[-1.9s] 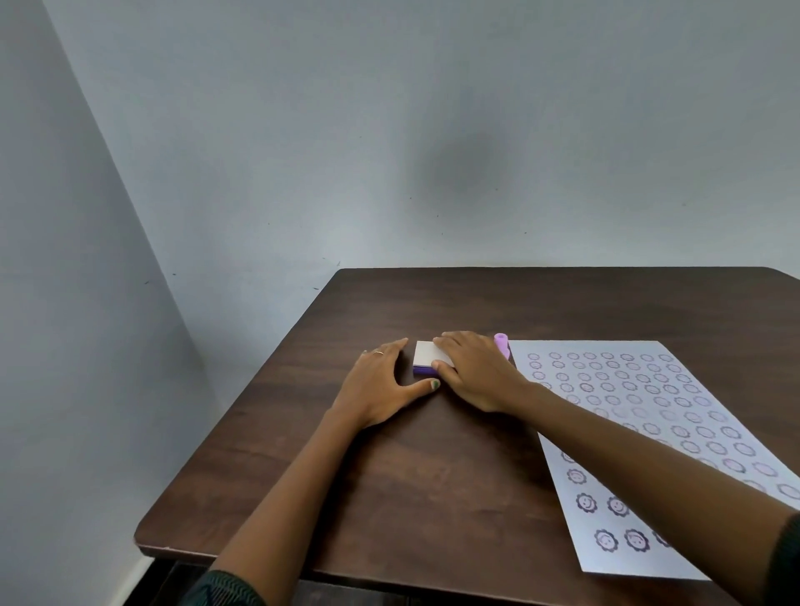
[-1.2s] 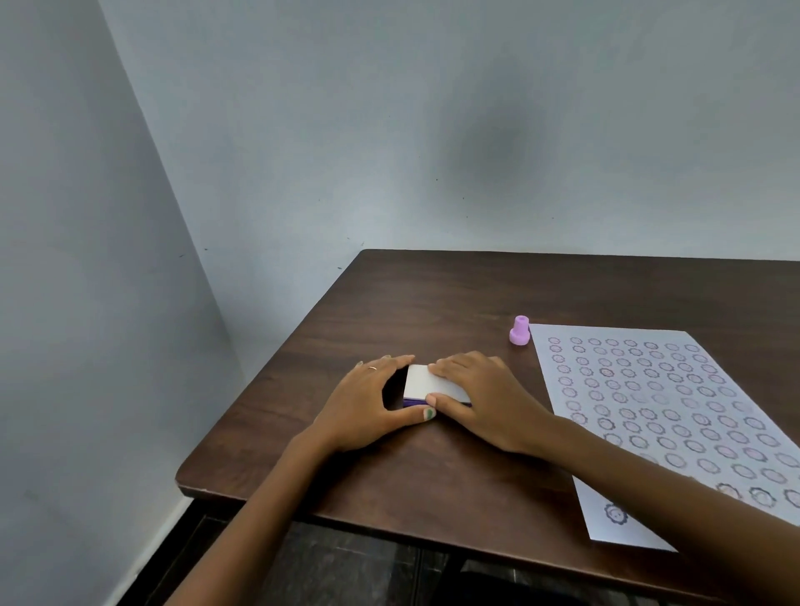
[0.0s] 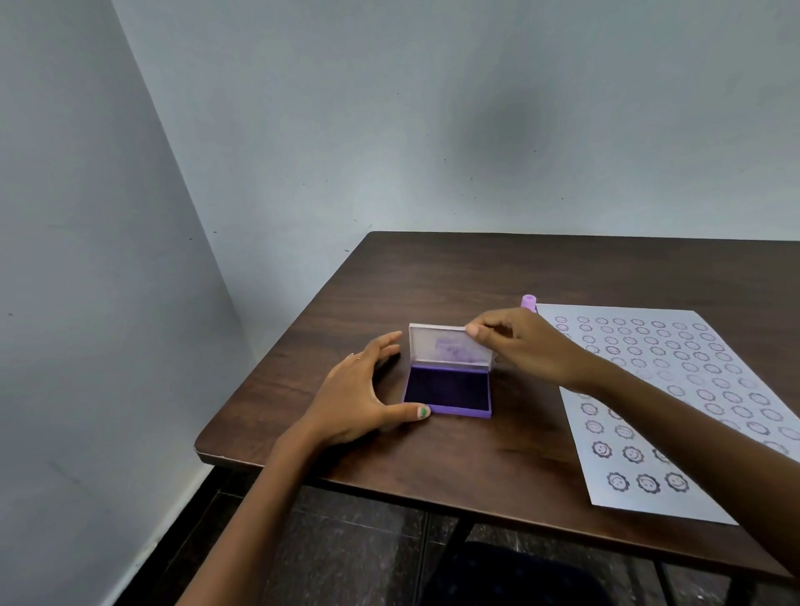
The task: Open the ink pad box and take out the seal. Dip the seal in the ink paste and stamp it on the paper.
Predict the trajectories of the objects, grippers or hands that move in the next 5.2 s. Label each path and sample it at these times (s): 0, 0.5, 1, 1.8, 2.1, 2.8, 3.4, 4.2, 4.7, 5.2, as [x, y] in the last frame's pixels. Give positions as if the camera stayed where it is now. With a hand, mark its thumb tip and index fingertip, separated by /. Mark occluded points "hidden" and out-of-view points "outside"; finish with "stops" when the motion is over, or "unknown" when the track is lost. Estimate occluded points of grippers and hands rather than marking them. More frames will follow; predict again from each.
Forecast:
small pink stamp: [529, 304] [529, 304] [529, 304] [525, 317] [519, 344] [572, 324] [581, 317] [607, 305] [622, 297] [699, 269]
round stamp cap with yellow smiley: hidden hidden hidden [521, 325] [515, 355] [548, 333] [549, 325] [522, 341] [516, 349] [509, 356]
white paper with smiley prints: [662, 395] [662, 395] [662, 395] [662, 395] [662, 395] [662, 395] [662, 395] [662, 395] [662, 395] [662, 415]
left hand: [432, 408]/[404, 330] [429, 409]/[421, 353] [429, 410]/[421, 359] [428, 405]/[415, 348] [427, 387]/[412, 342] [548, 347]/[540, 326] [571, 331]/[560, 313] [540, 332]/[532, 329] [618, 363]/[586, 328] [682, 430]/[636, 359]
right hand: [469, 327]/[459, 338] [467, 325]/[460, 329] [474, 333]/[465, 335] [521, 311]/[514, 303] [520, 342]/[513, 324] [573, 317]/[569, 309] [586, 312]/[577, 301] [606, 297]/[612, 286] [620, 288]/[629, 281] [701, 259]/[711, 257]

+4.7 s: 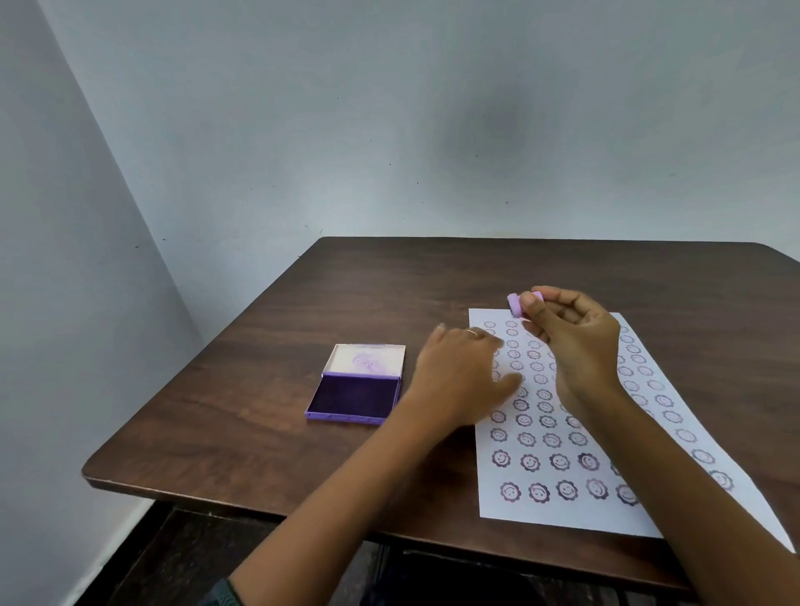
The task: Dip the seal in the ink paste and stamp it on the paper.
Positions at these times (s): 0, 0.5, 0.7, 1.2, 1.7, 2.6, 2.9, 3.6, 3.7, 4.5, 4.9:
small pink stamp: [524, 302] [593, 274] [577, 277] [471, 306] [355, 375] [317, 392] stops
white paper with smiley prints: [584, 404] [577, 418] [578, 451] [564, 467] [555, 459] stops
left hand: [526, 369]/[503, 333] [583, 435]/[550, 363] [581, 474]/[548, 387] [561, 491]/[529, 396] [344, 409]/[287, 370] [336, 409]/[314, 373] stops
right hand: [524, 293]/[536, 286] [596, 264]/[608, 261] [579, 267]/[590, 263] [469, 300]/[482, 287] [352, 381]/[352, 358] [314, 403]/[315, 383] [318, 399]/[313, 384] [318, 397]/[313, 383] [318, 397]/[312, 385] [319, 396]/[316, 383] [319, 396]/[318, 380]

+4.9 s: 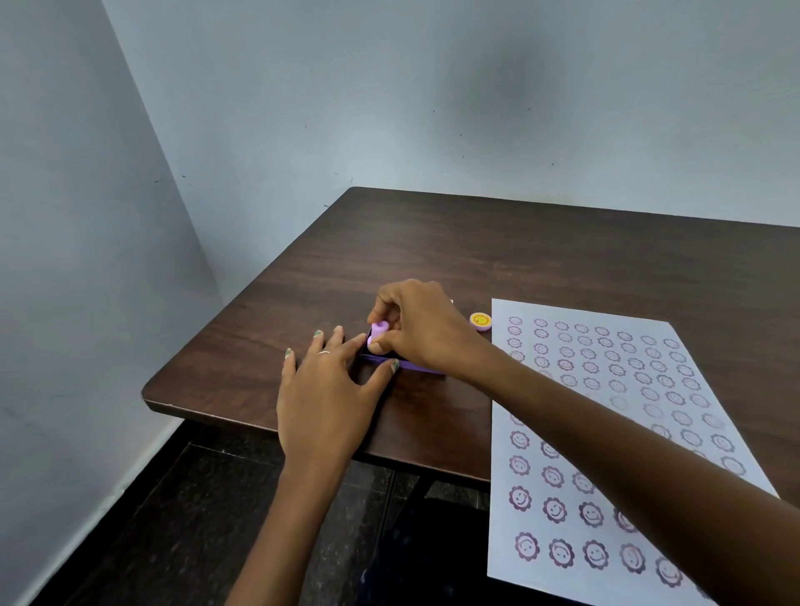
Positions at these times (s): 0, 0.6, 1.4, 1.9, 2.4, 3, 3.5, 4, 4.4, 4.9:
small pink stamp: [379, 335] [485, 275] [695, 285] [676, 309] [675, 318] [672, 320] stops
left hand: [393, 355]/[367, 322] [386, 355]/[358, 321] [662, 315]/[626, 262] [675, 362]/[625, 301] stops
right hand: [375, 342]/[373, 326] [502, 271]/[488, 267] [712, 283]/[697, 270] [676, 313]/[670, 290] [671, 323]/[663, 302] [670, 325]/[661, 303] [665, 331]/[658, 310] stops

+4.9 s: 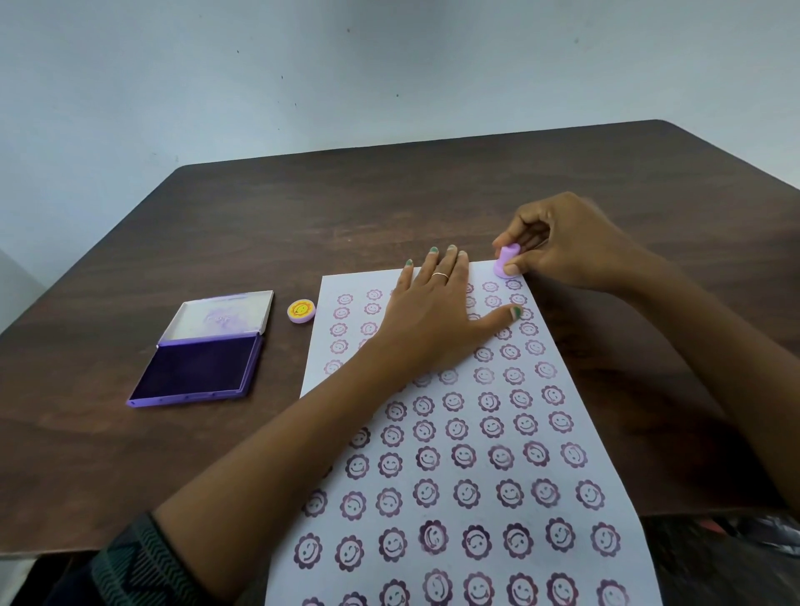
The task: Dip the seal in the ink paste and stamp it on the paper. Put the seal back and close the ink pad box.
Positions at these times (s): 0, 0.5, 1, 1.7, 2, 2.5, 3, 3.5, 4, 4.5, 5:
small pink stamp: [508, 260] [515, 240] [533, 213] [530, 209] [458, 210] [334, 233] [379, 199] [376, 205] [375, 207] [376, 208] [369, 219]
round stamp cap with yellow smiley: [301, 310] [301, 310] [301, 310] [305, 292] [307, 284] [309, 271] [374, 211] [372, 213] [377, 216] [375, 218] [370, 233]
left hand: [513, 306]/[468, 246] [512, 305]/[467, 246] [506, 291]/[468, 240] [334, 297]/[326, 272] [313, 298]/[317, 293] [314, 264]/[316, 261] [375, 213]/[373, 201] [376, 212]/[375, 200] [381, 214]/[377, 201] [383, 216]/[377, 205] [377, 228]/[362, 204]
right hand: [502, 271]/[497, 249] [509, 248]/[509, 222] [527, 215]/[534, 195] [524, 214]/[536, 190] [459, 215]/[469, 190] [350, 234]/[357, 210] [402, 198]/[400, 190] [393, 203]/[396, 194] [391, 206]/[396, 196] [384, 207]/[395, 191] [381, 224]/[386, 197]

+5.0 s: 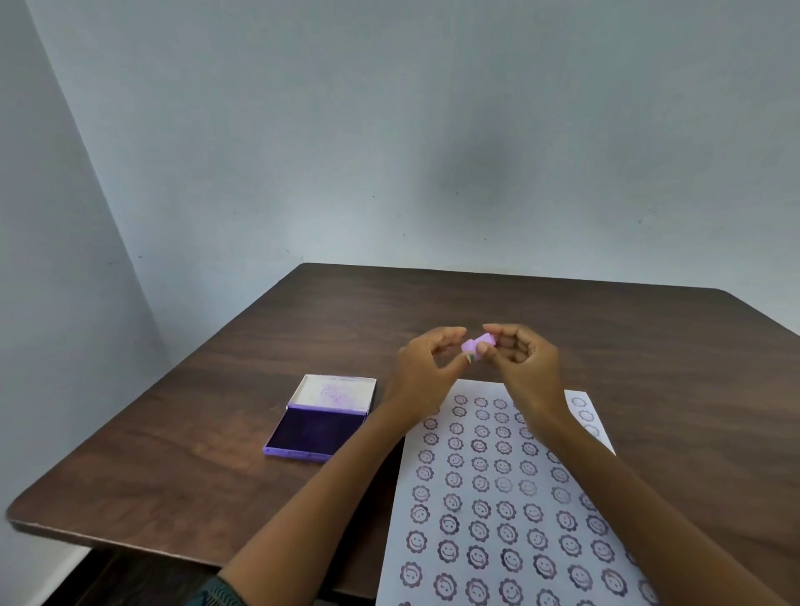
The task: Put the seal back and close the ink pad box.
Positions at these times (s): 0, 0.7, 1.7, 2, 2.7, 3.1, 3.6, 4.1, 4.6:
small pink stamp: [481, 344] [427, 353] [407, 354] stops
round stamp cap with yellow smiley: [469, 350] [420, 363] hidden hidden hidden hidden hidden hidden [397, 367]
left hand: [478, 349]/[464, 326] [337, 444]/[315, 369] [338, 464]/[325, 381] [338, 463]/[325, 383] [340, 463]/[328, 396] [337, 462]/[301, 367] [339, 457]/[279, 358] [341, 456]/[305, 376] [337, 454]/[306, 386]
right hand: [479, 345]/[486, 326] [425, 350]/[433, 341] [339, 349]/[340, 350] [337, 356]/[341, 365] [329, 357]/[337, 367] [344, 355]/[334, 357] [344, 349]/[332, 348] [332, 378]/[323, 370] [328, 438]/[315, 427]

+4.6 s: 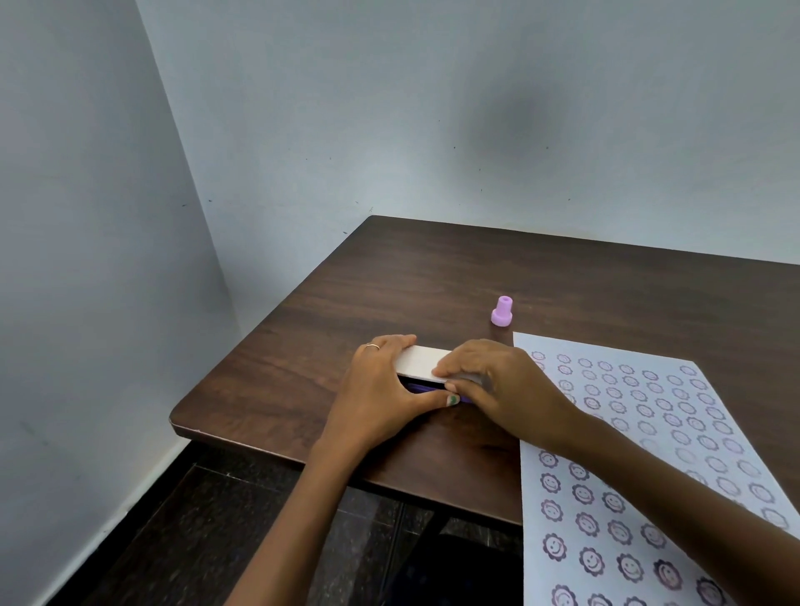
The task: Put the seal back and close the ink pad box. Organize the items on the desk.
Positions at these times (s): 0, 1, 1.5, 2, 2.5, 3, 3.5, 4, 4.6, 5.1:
purple ink pad box with white lid: [435, 374] [434, 369] [432, 367] [437, 361] [450, 317] [451, 310] [448, 310] [449, 307] [450, 300] [444, 297]
small pink stamp: [502, 310] [502, 310] [502, 310] [502, 310] [502, 310] [502, 310] [501, 309] [502, 296] [504, 287] [504, 287]
round stamp cap with yellow smiley: [501, 321] [501, 321] [501, 321] [501, 321] [501, 321] [501, 321] [497, 319] [498, 305] [501, 297] hidden
white paper with smiley prints: [640, 452] [640, 452] [640, 452] [647, 453] [629, 395] [622, 382] [635, 381] stops
left hand: [456, 396]/[415, 332] [434, 381]/[407, 319] [450, 394]/[444, 330] [461, 397]/[448, 330] [475, 344]/[456, 294] [471, 332]/[453, 284] [460, 320]/[440, 283] [458, 314]/[444, 283] [441, 284]/[422, 262] [413, 293]/[417, 300]
right hand: [449, 380]/[435, 370] [447, 396]/[444, 340] [445, 392]/[446, 345] [544, 395]/[554, 349] [540, 342]/[556, 311] [538, 330]/[551, 300] [496, 310]/[497, 294] [498, 299]/[500, 285] [530, 270]/[523, 262] [478, 315]/[472, 291]

